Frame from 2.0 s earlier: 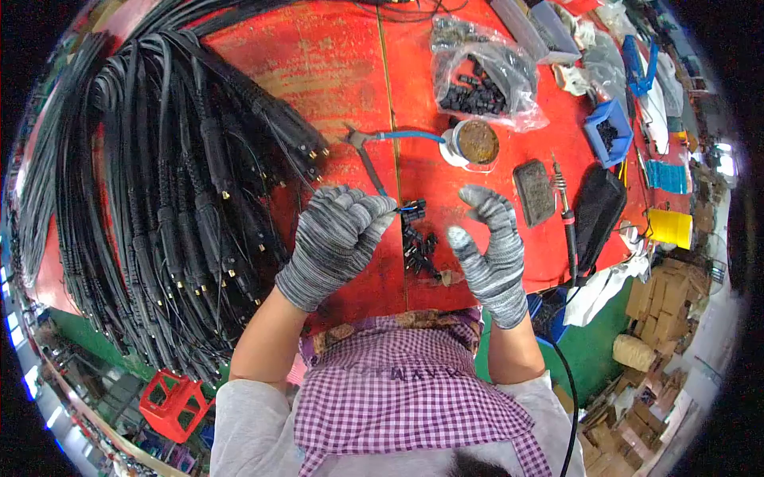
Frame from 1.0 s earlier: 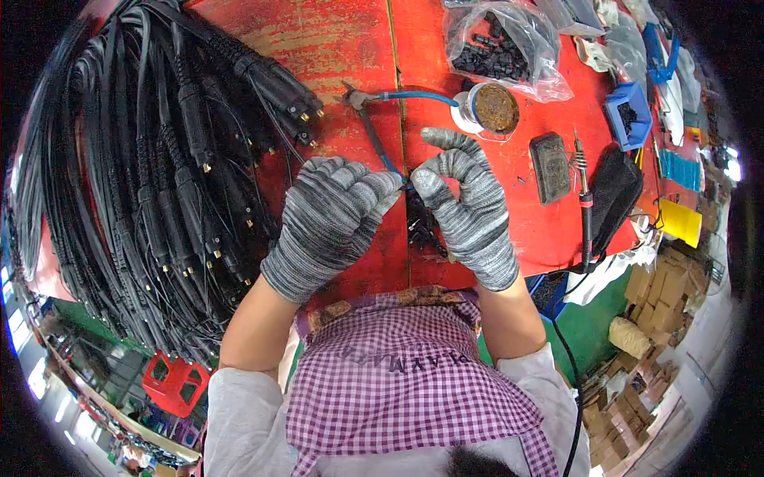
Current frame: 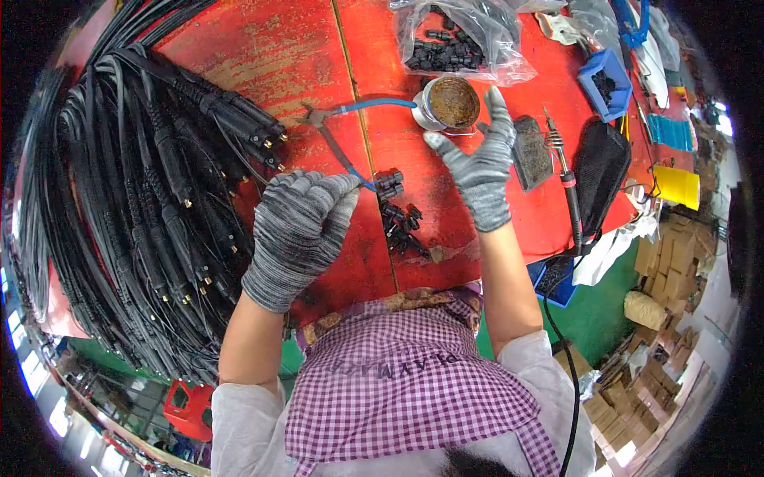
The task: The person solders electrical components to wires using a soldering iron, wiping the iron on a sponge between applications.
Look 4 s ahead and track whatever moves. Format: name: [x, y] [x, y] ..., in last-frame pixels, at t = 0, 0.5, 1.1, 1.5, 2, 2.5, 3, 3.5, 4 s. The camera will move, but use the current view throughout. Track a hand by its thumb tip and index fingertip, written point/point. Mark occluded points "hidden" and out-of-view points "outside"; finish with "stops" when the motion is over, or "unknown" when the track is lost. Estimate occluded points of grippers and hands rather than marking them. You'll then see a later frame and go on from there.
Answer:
round tin of brown flux: [452, 103] [435, 122] [399, 143] [391, 146] [387, 149] [386, 149] [397, 144] [457, 105] [414, 138]
thin black cable with blue and red wire ends: [363, 182] [366, 171] [366, 165] [364, 166] [365, 166] [364, 166] [361, 170] [351, 181] [353, 165]
left hand: [349, 197]/[349, 184] [355, 185]/[353, 172] [350, 180]/[347, 174] [353, 181]/[345, 177] [355, 183]/[347, 180] [357, 181]/[346, 178] [354, 186]/[344, 180] [338, 195]/[337, 184] [338, 180]/[336, 175]
right hand: [430, 136]/[488, 98] [411, 146]/[468, 91] [371, 172]/[430, 108] [374, 169]/[417, 110] [369, 172]/[411, 113] [368, 172]/[412, 113] [380, 170]/[423, 109] [431, 122]/[484, 84] [375, 170]/[450, 114]

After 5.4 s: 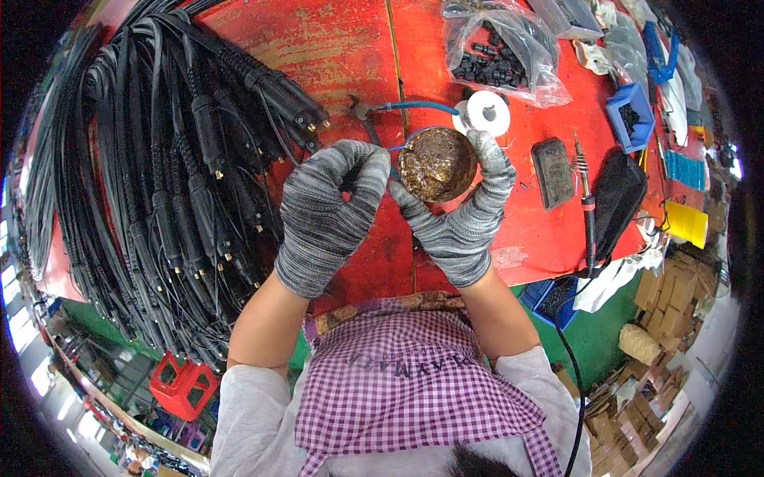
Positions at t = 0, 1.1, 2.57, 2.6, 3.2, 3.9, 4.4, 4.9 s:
round tin of brown flux: [437, 165] [479, 150] [490, 113] stops
thin black cable with blue and red wire ends: [393, 149] [393, 150] [385, 193] [384, 193] [388, 201] [385, 215] [385, 210] [388, 209]
small black connector: hidden hidden hidden hidden [474, 222] [414, 198] [405, 201] [405, 201]
left hand: [380, 162]/[374, 162] [381, 164]/[376, 158] [372, 204]/[368, 191] [371, 204]/[368, 191] [364, 204]/[377, 195] [365, 215]/[376, 213] stops
right hand: [396, 193]/[478, 143] [435, 174]/[525, 131] [465, 221]/[461, 206] [462, 224]/[456, 206] [460, 232]/[467, 220] [417, 217]/[412, 190] [410, 217]/[403, 195] [408, 220]/[401, 195]

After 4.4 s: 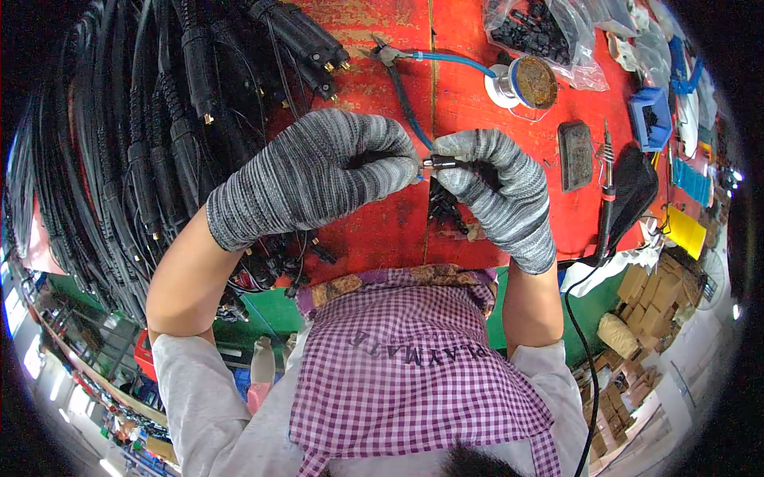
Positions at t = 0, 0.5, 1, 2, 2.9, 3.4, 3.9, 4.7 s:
thin black cable with blue and red wire ends: [420, 171] [422, 170] [422, 169] [420, 165] [420, 158] [420, 156] [421, 157] [435, 133]
small black connector: [442, 162] [442, 162] [442, 164] [442, 165] [440, 158] [440, 155] [440, 157] [448, 137]
left hand: [397, 174]/[404, 175] [398, 172]/[401, 169] [405, 174]/[407, 170] [405, 172]/[409, 169] [410, 169]/[409, 164] [411, 165]/[411, 164] [412, 168]/[414, 163] [422, 151]/[419, 163]
right hand: [444, 182]/[440, 156] [443, 185]/[438, 156] [444, 186]/[439, 154] [444, 181]/[438, 153] [443, 175]/[434, 148] [439, 170]/[436, 141] [441, 172]/[437, 143] [500, 171]/[512, 133]

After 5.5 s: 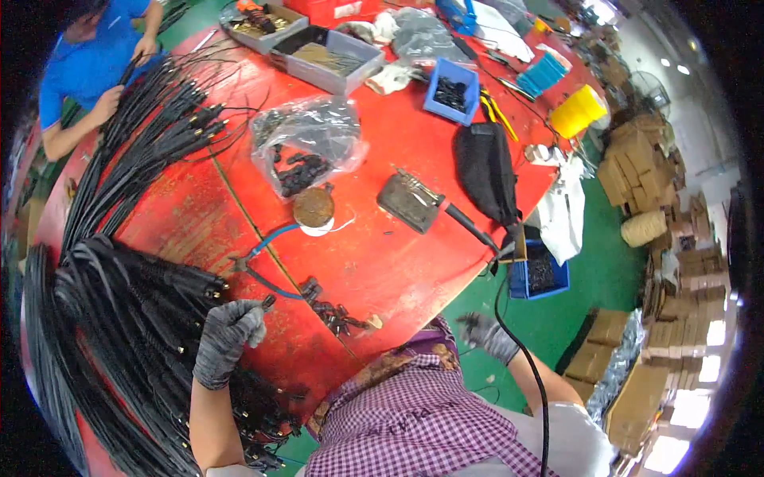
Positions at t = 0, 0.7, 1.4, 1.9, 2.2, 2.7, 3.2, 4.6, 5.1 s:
thin black cable with blue and red wire ends: [260, 306] [276, 252] [263, 276] [255, 293] [249, 304] [246, 305] [251, 303] [257, 297] [258, 298]
small black connector: [269, 302] [279, 246] [259, 221] [256, 264] [255, 298] [252, 299] [257, 297] [263, 290] [264, 291]
soldering iron with black and red handle: [445, 205] [445, 205] [445, 205] [445, 205] [445, 205] [445, 205] [444, 207] [403, 229] [402, 229]
left hand: [254, 312]/[262, 313] [280, 270]/[276, 271] [270, 250]/[272, 249] [248, 292]/[257, 300] [244, 308]/[251, 310] [243, 310]/[248, 308] [247, 307]/[252, 310] [254, 300]/[261, 304] [254, 303]/[261, 305]
right hand: [462, 329]/[456, 321] [373, 280]/[366, 275] [283, 318]/[278, 317] [356, 309]/[346, 302] [374, 318]/[367, 311] [437, 245]/[425, 236] [475, 209]/[459, 213] [438, 229]/[419, 226] [436, 228]/[420, 225]

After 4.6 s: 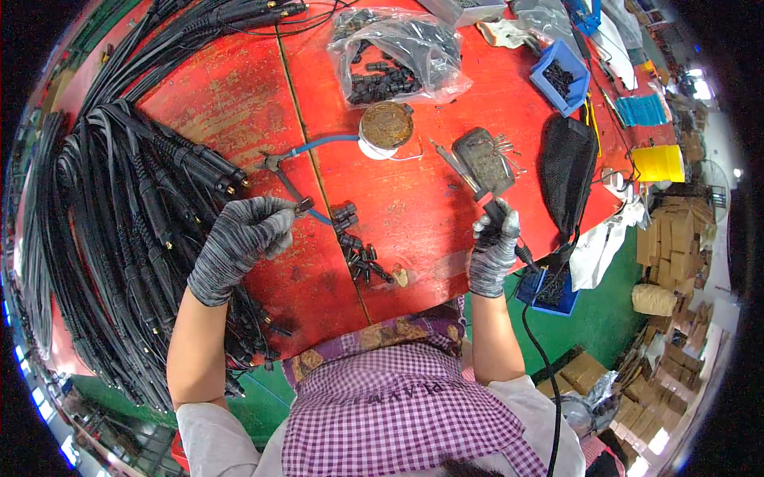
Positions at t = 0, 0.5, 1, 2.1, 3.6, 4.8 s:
thin black cable with blue and red wire ends: [294, 211] [293, 211] [294, 213] [288, 181] [288, 174] [282, 193]
small black connector: [304, 205] [304, 205] [304, 206] [295, 171] [294, 163] [290, 185]
soldering iron with black and red handle: [485, 199] [484, 199] [484, 199] [452, 221] [420, 238] [549, 219]
left hand: [289, 214]/[294, 220] [287, 217]/[293, 221] [286, 217]/[291, 222] [282, 185]/[294, 201] [281, 179]/[301, 184] [272, 199]/[283, 199]
right hand: [516, 215]/[495, 202] [515, 214]/[496, 201] [514, 215]/[494, 201] [510, 222]/[467, 211] [480, 251]/[450, 229] [579, 239]/[562, 228]

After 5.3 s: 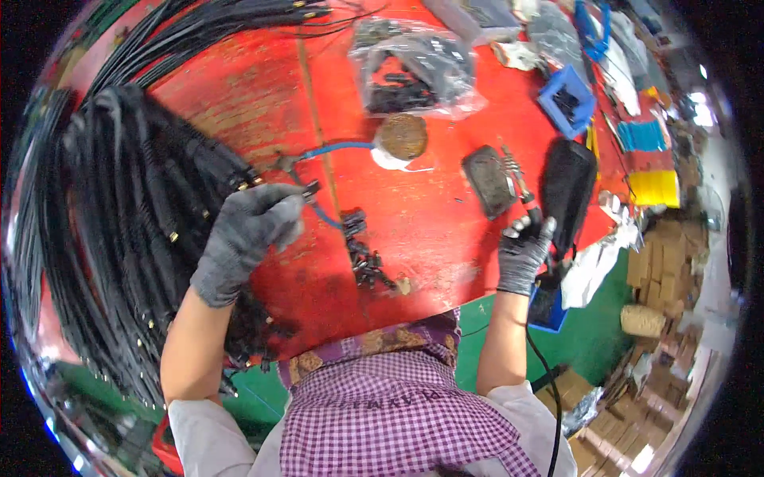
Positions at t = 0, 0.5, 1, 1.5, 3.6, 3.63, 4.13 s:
thin black cable with blue and red wire ends: [302, 194] [306, 204] [313, 218] [319, 221] [308, 220] [308, 221] [312, 235]
small black connector: [312, 188] [317, 195] [323, 208] [332, 211] [323, 215] [323, 216] [320, 231]
left hand: [295, 200]/[302, 203] [296, 211]/[307, 211] [294, 229]/[305, 213] [303, 240]/[313, 221] [297, 237]/[296, 212] [296, 236]/[294, 211] [295, 248]/[302, 236]
right hand: [555, 221]/[534, 211] [391, 223]/[383, 204] [326, 203]/[326, 193] [338, 205]/[336, 199] [333, 218]/[338, 210] [334, 217]/[337, 210] [325, 239]/[323, 224]

